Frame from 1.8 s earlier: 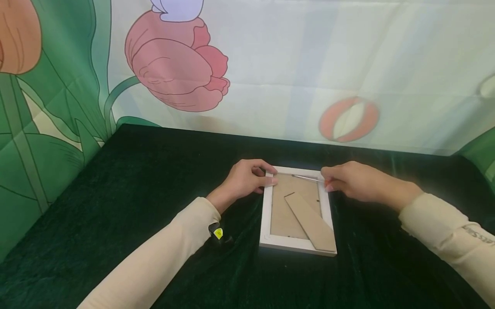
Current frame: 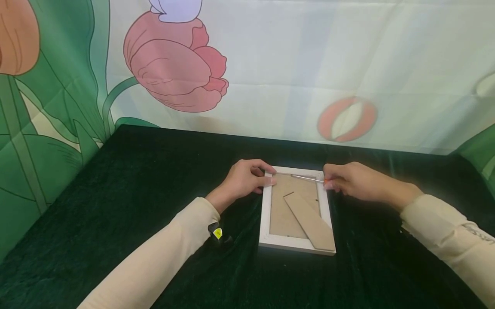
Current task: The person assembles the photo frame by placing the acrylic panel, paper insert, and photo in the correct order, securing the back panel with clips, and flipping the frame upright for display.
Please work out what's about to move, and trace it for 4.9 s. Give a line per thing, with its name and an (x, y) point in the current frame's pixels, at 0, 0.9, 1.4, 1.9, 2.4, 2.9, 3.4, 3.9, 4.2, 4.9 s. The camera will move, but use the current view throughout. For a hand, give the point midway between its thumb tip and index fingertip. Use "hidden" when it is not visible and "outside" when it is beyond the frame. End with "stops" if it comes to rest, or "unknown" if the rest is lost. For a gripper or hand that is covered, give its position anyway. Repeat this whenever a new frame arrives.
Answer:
orange-handled screwdriver: (323, 182) (322, 182) (322, 181) (323, 180) (317, 172) (313, 191) (308, 200) stops
right hand: (318, 185) (318, 187) (318, 187) (318, 182) (313, 173) (310, 189) (306, 198) stops

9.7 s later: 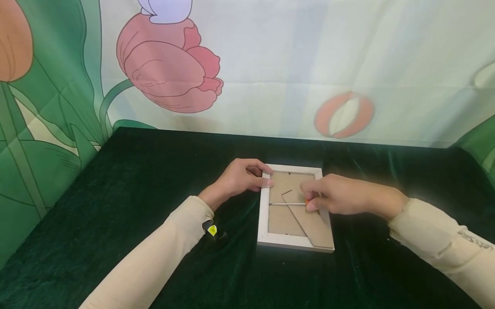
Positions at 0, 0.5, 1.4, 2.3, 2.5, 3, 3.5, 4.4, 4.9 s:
orange-handled screwdriver: (306, 203) (307, 205) (322, 225) (325, 229) stops
right hand: (303, 205) (304, 203) (318, 220) (321, 227) stops

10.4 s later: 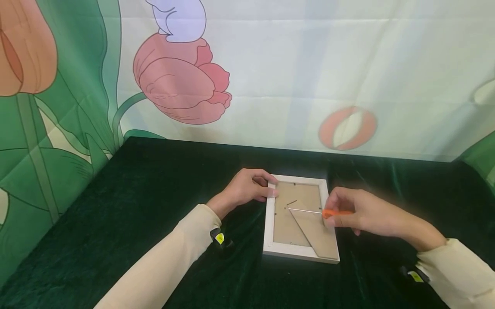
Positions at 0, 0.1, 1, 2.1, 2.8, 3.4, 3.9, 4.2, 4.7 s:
orange-handled screwdriver: (324, 213) (324, 209) (319, 163) (316, 160) (316, 167) stops
right hand: (320, 212) (320, 209) (317, 167) (314, 162) (320, 165) (328, 181) (324, 192) stops

